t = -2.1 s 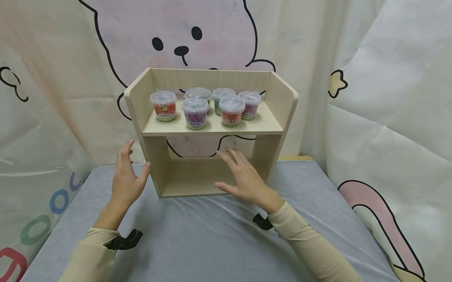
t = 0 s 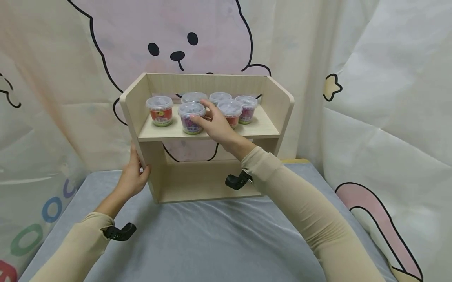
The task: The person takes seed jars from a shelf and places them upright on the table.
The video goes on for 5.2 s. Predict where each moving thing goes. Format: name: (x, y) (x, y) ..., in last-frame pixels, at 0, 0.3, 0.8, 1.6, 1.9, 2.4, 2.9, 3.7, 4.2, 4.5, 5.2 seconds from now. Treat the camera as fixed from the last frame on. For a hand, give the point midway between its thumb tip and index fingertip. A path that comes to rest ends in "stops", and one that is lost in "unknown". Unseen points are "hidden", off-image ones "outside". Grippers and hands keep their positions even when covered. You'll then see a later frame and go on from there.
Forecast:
purple-label seed jar: (192, 118) (191, 120) (190, 124) (179, 156) (177, 171) (171, 199) (169, 213) (165, 218) stops
right hand: (198, 108) (194, 110) (194, 117) (184, 152) (181, 169) (175, 200) (171, 212) (167, 219) (169, 218) (173, 204) (170, 153)

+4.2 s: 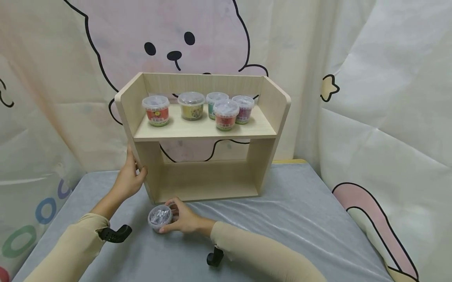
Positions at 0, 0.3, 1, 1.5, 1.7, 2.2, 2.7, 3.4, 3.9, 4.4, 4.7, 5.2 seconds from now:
red-label seed jar with yellow logo: (157, 110) (157, 110) (157, 110) (157, 110) (157, 110) (157, 110) (153, 113) (153, 115) (157, 120) (170, 138) (173, 152) (181, 175)
right hand: (165, 218) (170, 204) (166, 154) (169, 115) (167, 106) (164, 99) (158, 101) (155, 106) (160, 111) (177, 131) (179, 148) (186, 173)

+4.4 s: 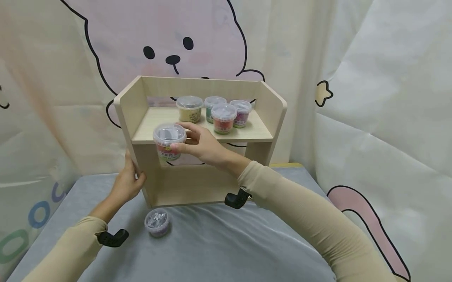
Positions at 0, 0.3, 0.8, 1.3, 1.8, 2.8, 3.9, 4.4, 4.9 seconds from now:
red-label seed jar with yellow logo: (169, 141) (172, 155) (179, 178) (185, 196) (185, 212) (182, 218) stops
right hand: (175, 134) (178, 151) (184, 176) (189, 197) (190, 211) (185, 218) (194, 199) (200, 187) (219, 163)

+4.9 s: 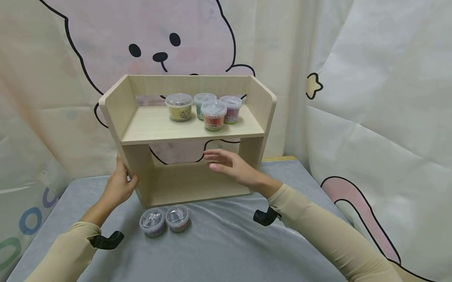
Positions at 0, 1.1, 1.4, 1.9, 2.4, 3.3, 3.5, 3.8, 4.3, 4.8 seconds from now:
orange-red-label seed jar: (214, 115) (214, 115) (212, 116) (210, 117) (213, 121) (214, 149) (214, 156) (215, 171) (212, 188) (207, 199)
right hand: (210, 161) (230, 110) (223, 109) (214, 108) (217, 110) (216, 143) (217, 153) (217, 167) (215, 186) (209, 197)

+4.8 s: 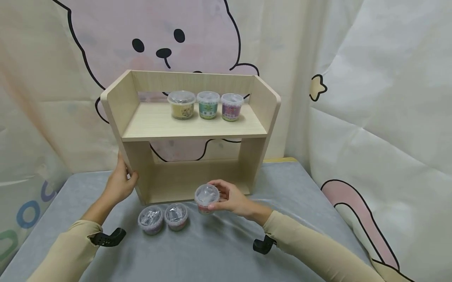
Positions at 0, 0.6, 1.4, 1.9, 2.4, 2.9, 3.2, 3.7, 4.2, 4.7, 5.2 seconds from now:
orange-red-label seed jar: (207, 198) (204, 206) (200, 214) stops
right hand: (209, 197) (207, 205) (203, 214) (203, 214) (204, 212) (208, 198) (206, 188) (205, 158) (197, 112) (190, 99) (187, 98)

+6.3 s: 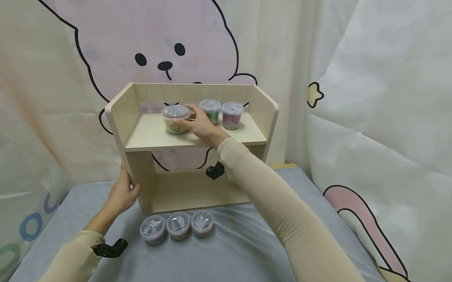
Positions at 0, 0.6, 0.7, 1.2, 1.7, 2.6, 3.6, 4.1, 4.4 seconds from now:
wide yellow-label seed jar: (177, 120) (176, 121) (177, 122) (188, 127) (199, 139) (224, 168) (228, 196) (230, 207) (230, 212)
right hand: (180, 110) (181, 114) (182, 115) (192, 118) (207, 130) (230, 163) (233, 195) (234, 206) (235, 211)

